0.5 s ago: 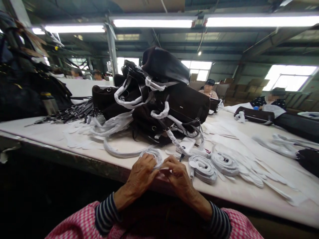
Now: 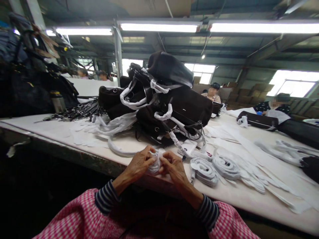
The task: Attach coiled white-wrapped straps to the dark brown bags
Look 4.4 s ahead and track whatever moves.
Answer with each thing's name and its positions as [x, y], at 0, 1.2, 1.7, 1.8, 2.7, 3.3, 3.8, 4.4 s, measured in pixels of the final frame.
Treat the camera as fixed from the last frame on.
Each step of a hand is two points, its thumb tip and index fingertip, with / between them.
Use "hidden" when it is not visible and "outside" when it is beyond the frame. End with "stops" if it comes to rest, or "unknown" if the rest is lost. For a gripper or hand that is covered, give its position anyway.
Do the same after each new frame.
coiled white-wrapped strap: [155, 162] [151, 163] [151, 163] [152, 162] [155, 160] [153, 162] [153, 161] [151, 156]
left hand: [156, 159]/[156, 157] [156, 155]/[154, 156] [159, 155]/[154, 157] [159, 154]/[154, 157] [157, 150]/[154, 155] [159, 151]/[155, 155] [157, 149]/[154, 154] [153, 164]/[157, 160]

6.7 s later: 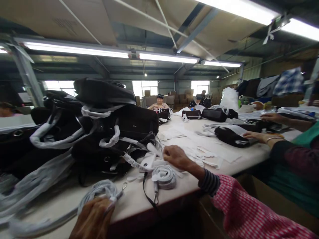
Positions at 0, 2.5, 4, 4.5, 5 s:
coiled white-wrapped strap: [98, 197] [109, 191] hidden [101, 199] [101, 199]
dark brown bag with wrapped handles: [106, 94] [119, 64] [81, 228] outside outside
left hand: [110, 209]/[119, 201] [123, 193]/[124, 183] unknown
right hand: [166, 155]/[166, 156] [120, 32]/[123, 13] [127, 154]/[126, 140] [63, 170]/[77, 165] outside

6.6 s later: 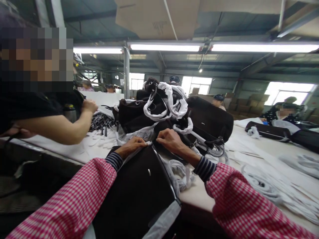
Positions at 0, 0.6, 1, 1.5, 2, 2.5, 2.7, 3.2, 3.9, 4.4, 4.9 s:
dark brown bag with wrapped handles: [137, 193] [136, 192] [138, 195] [129, 184] [137, 189] [140, 183] [142, 181] [131, 194] [125, 191] [124, 182] [133, 168]
left hand: [150, 143]/[145, 148] [148, 141]/[145, 145] [154, 148]/[152, 152] [127, 128]/[125, 134] [144, 125]/[140, 131] [165, 137]/[162, 137] [172, 168]/[169, 167] [153, 178]/[153, 178] [136, 163]/[141, 165] [143, 159]/[147, 159] [139, 161]/[145, 162]
right hand: [159, 139]/[158, 141] [163, 159]/[165, 161] [163, 167]/[165, 170] [158, 176]/[162, 183] outside [156, 180]/[153, 175] [154, 181]/[151, 173] [153, 177]/[152, 172] [155, 175]/[155, 175] [148, 160]/[147, 159] [147, 158]/[149, 161]

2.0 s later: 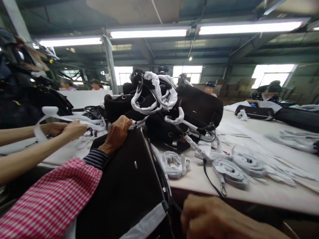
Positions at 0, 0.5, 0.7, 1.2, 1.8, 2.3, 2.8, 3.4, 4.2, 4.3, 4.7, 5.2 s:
dark brown bag with wrapped handles: [127, 186] [134, 178] [135, 177] [126, 190] [120, 188] [119, 180] [127, 165] [124, 163] [134, 179] [130, 183] [122, 177] [120, 173]
left hand: [131, 120]/[128, 126] [156, 129]/[153, 129] [164, 159]/[162, 158] [146, 172]/[147, 171] [130, 159]/[135, 161] [136, 154]/[141, 154] [133, 157]/[140, 157] [136, 149]/[142, 150] [146, 157]/[144, 158] stops
right hand: [188, 225]/outside [151, 173]/[148, 169] [149, 174]/[145, 167] [148, 170]/[146, 166] [150, 168]/[150, 168] [142, 154]/[141, 154] [141, 153]/[143, 155] [141, 155]/[142, 153] [180, 144]/[179, 145] [190, 146]/[190, 152] unknown

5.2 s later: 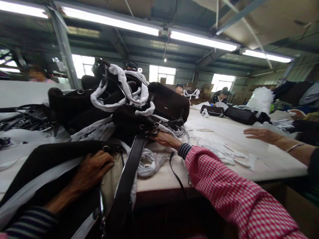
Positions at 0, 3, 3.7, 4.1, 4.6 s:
dark brown bag with wrapped handles: [75, 193] [74, 191] [69, 201] [74, 211] [69, 222]
small yellow-green tag: hidden hidden [165, 143] [146, 139] [109, 164]
left hand: [113, 163]/[112, 165] [112, 161]/[113, 164] [108, 172]/[111, 173] [108, 170]/[110, 172] [100, 177]/[105, 180]
right hand: [153, 139]/[149, 140] [174, 137]/[172, 136] [167, 146]/[169, 148] [143, 142]/[149, 147] [111, 162]/[111, 167]

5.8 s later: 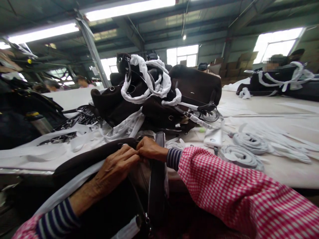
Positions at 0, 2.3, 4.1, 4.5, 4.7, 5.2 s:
dark brown bag with wrapped handles: [112, 189] hidden [138, 159] [134, 159] [136, 158] [137, 155]
coiled white-wrapped strap: [240, 158] [240, 158] [238, 157] [238, 154] [217, 155] [220, 159]

